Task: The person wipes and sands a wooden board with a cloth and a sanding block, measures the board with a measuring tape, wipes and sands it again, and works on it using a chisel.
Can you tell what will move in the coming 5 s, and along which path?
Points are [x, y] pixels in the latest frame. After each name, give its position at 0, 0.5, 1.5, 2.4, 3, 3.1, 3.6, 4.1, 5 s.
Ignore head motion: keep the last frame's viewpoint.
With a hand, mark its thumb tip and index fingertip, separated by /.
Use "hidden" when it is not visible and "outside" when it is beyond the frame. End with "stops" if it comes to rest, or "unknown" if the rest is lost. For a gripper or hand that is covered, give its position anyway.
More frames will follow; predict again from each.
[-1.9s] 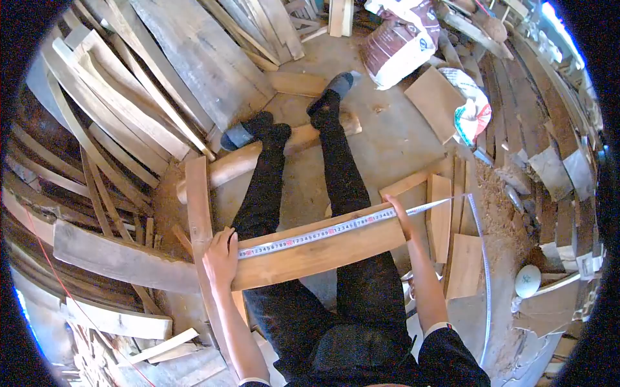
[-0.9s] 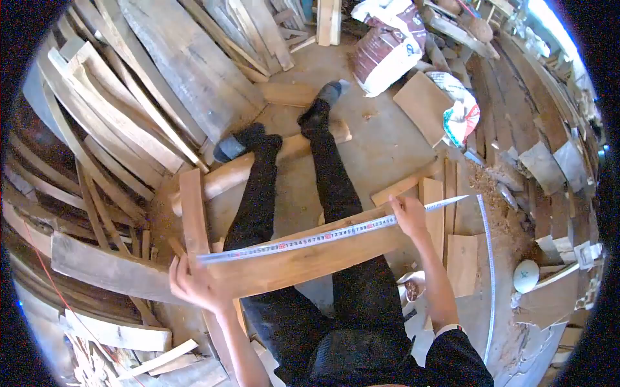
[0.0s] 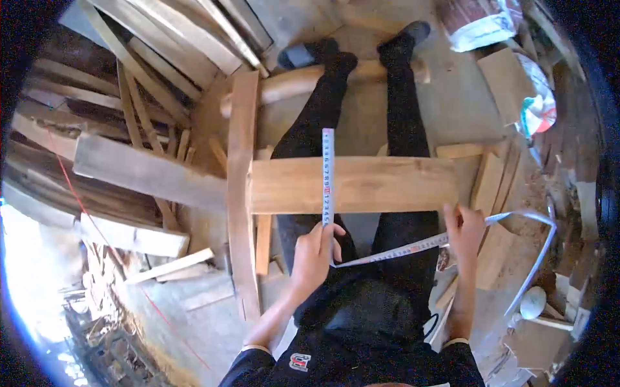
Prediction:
light wooden board: [351, 185] [353, 184] [356, 185] [364, 184] [364, 184] [364, 184] [362, 184] [363, 184] [392, 203]
measuring tape: [397, 253] [386, 264] [395, 256] [425, 256] [421, 255] [422, 255] [421, 255] [420, 257] [424, 263]
left hand: [329, 226]/[339, 235] [331, 238]/[342, 249] [345, 225]/[358, 232] [411, 234]/[414, 247] [412, 231]/[417, 242] [412, 231]/[417, 242] [413, 232]/[417, 242] [412, 232]/[417, 240] [415, 238]/[422, 220]
right hand: [446, 206]/[457, 222] [415, 207]/[427, 222] [423, 200]/[435, 215] [428, 168]/[429, 156] [403, 161]/[403, 155] [403, 160]/[403, 154] [404, 159]/[410, 158] [403, 158]/[411, 157] [417, 165]/[427, 149]

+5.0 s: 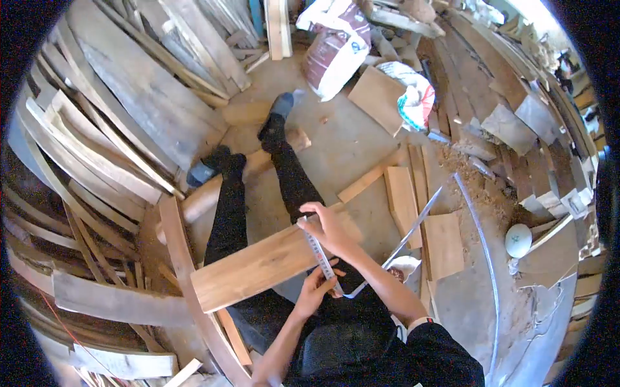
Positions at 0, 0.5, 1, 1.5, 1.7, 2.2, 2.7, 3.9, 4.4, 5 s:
light wooden board: [276, 258] [276, 258] [276, 258] [276, 258] [276, 258] [276, 258] [276, 258] [292, 259] stops
measuring tape: [353, 292] [412, 267] [410, 292] [396, 282] [345, 287] [349, 280] [347, 242] [340, 224] [345, 227] [353, 225]
left hand: [334, 278]/[335, 262] [362, 281]/[367, 278] [294, 294]/[299, 284] [301, 292]/[306, 283] [263, 300]/[272, 294] [190, 322]/[196, 317] [212, 283]/[198, 276] [175, 279]/[179, 267] [215, 262]/[208, 255] [212, 263]/[209, 258]
right hand: [301, 225]/[306, 208] [362, 262]/[359, 260] [352, 273]/[350, 275] [342, 290]/[347, 284] [351, 291]/[359, 277] [388, 261]/[388, 253] [394, 222]/[388, 211] [363, 209]/[374, 199] [364, 205]/[373, 198] [367, 186]/[376, 193]

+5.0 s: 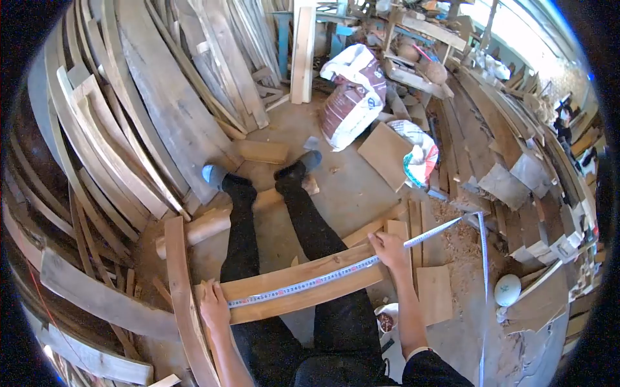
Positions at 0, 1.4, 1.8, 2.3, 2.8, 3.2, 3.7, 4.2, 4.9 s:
light wooden board: [295, 290] [283, 289] stops
measuring tape: [354, 268] [319, 307] [322, 314] [322, 323] [315, 342] [298, 352] [292, 359] [294, 354] [293, 352]
left hand: [216, 285]/[214, 280] [183, 313]/[175, 310] [222, 314]/[213, 303] [223, 314]/[226, 308] [238, 314]/[243, 316] [252, 327]/[259, 328] [247, 338]/[252, 339] stops
right hand: [369, 235]/[376, 242] [373, 255]/[381, 263] [345, 274]/[352, 280] [336, 291]/[348, 298] [318, 311]/[332, 315] [313, 309]/[327, 313] [314, 310]/[328, 314] [320, 304]/[332, 308] [318, 305]/[331, 309]

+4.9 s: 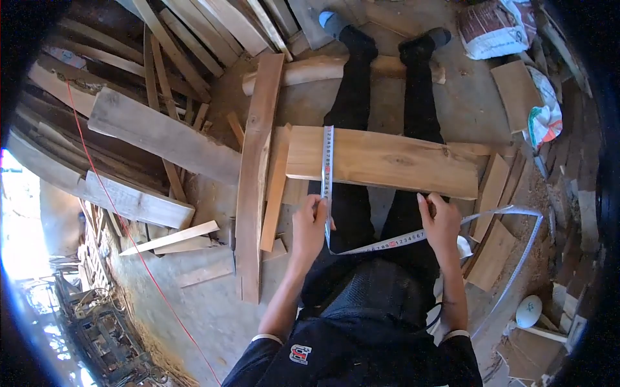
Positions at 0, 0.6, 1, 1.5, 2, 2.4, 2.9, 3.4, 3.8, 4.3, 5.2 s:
measuring tape: [390, 243] [428, 210] [439, 183] [451, 175] [515, 182] [541, 216] stops
white cloth: [464, 248] [464, 248] [464, 248] [464, 248] [464, 248] [462, 253] [481, 236] [481, 204] [399, 226] [351, 145] [360, 147]
round sanding block: [447, 252] [447, 252] [447, 252] [447, 252] hidden hidden hidden hidden [424, 175] [444, 170] [417, 159]
left hand: [325, 201]/[327, 205] [310, 184]/[313, 189] [275, 157]/[259, 146] [305, 147]/[289, 125] [267, 210]/[273, 208] [257, 180]/[261, 178] [271, 181]/[278, 178] [445, 223]/[444, 165] [408, 199]/[407, 185] [330, 147]/[337, 124] [366, 152]/[363, 125]
right hand: [422, 196]/[430, 208] [465, 181]/[471, 197] [494, 172]/[497, 186] [484, 169]/[488, 176] [496, 201]/[504, 196] [436, 247]/[452, 235] [502, 242]/[507, 231] [504, 219]/[510, 194] [418, 159]/[427, 142] [443, 162]/[452, 149] [391, 170]/[406, 137]

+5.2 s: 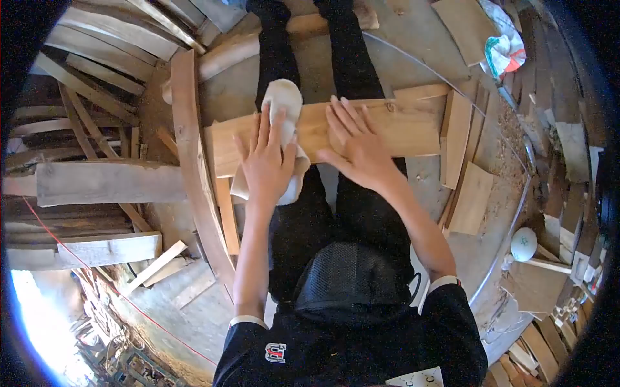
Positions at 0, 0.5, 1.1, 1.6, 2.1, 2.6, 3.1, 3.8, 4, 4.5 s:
light wooden board: [320, 134] [326, 132] [329, 131] [329, 128] [300, 130] [301, 131] [301, 131] [304, 129] stops
white cloth: [279, 135] [286, 116] [278, 134] [216, 135] [414, 115] [402, 64] [387, 77] [383, 79] stops
round sanding block: [347, 135] [351, 121] [332, 139] [356, 127] [333, 131] [311, 137] [325, 124] [322, 158] [239, 152] [348, 150]
left hand: [290, 138]/[277, 109] [311, 136]/[298, 102] [275, 131]/[275, 105] [183, 138]/[198, 131] [347, 104]/[352, 68] [339, 165]/[315, 123] [362, 156]/[336, 110] [344, 189]/[332, 146] [262, 159]/[237, 137] [357, 172]/[357, 142]
right hand: [323, 152]/[332, 107] [323, 138]/[340, 95] [309, 171]/[317, 117] [325, 150]/[341, 104] [339, 213]/[364, 124] [407, 65]/[409, 63] [394, 78]/[400, 71] stops

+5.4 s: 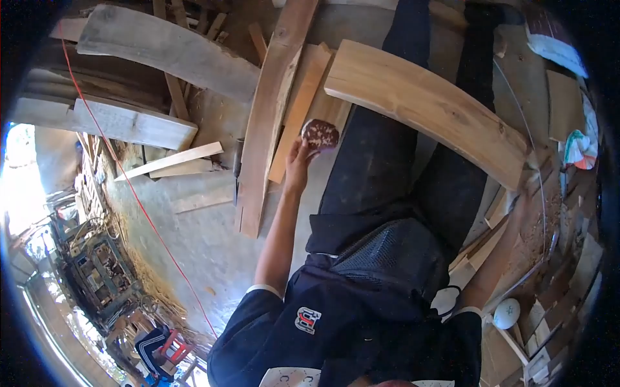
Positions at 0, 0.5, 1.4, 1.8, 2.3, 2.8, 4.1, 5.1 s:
light wooden board: [431, 102] [431, 102] [431, 102] [434, 123] [431, 117] stops
white cloth: [507, 162] [505, 179] stops
round sanding block: [321, 134] [329, 118] stops
wide dark chisel: [237, 169] [236, 162] [350, 68] [326, 69] [344, 63] [340, 65] [375, 67] [355, 71]
left hand: [303, 140]/[310, 138] [238, 160]/[230, 159] [278, 20]/[281, 22] [237, 34]/[260, 53] [270, 24]/[286, 44] [268, 30]/[281, 51] [303, 21]/[313, 42] [278, 31]/[294, 55]
right hand: [522, 188]/[522, 183] [482, 183]/[489, 176] [497, 86]/[485, 80] [463, 102]/[468, 114] [462, 93]/[470, 111] [461, 94]/[467, 108] stops

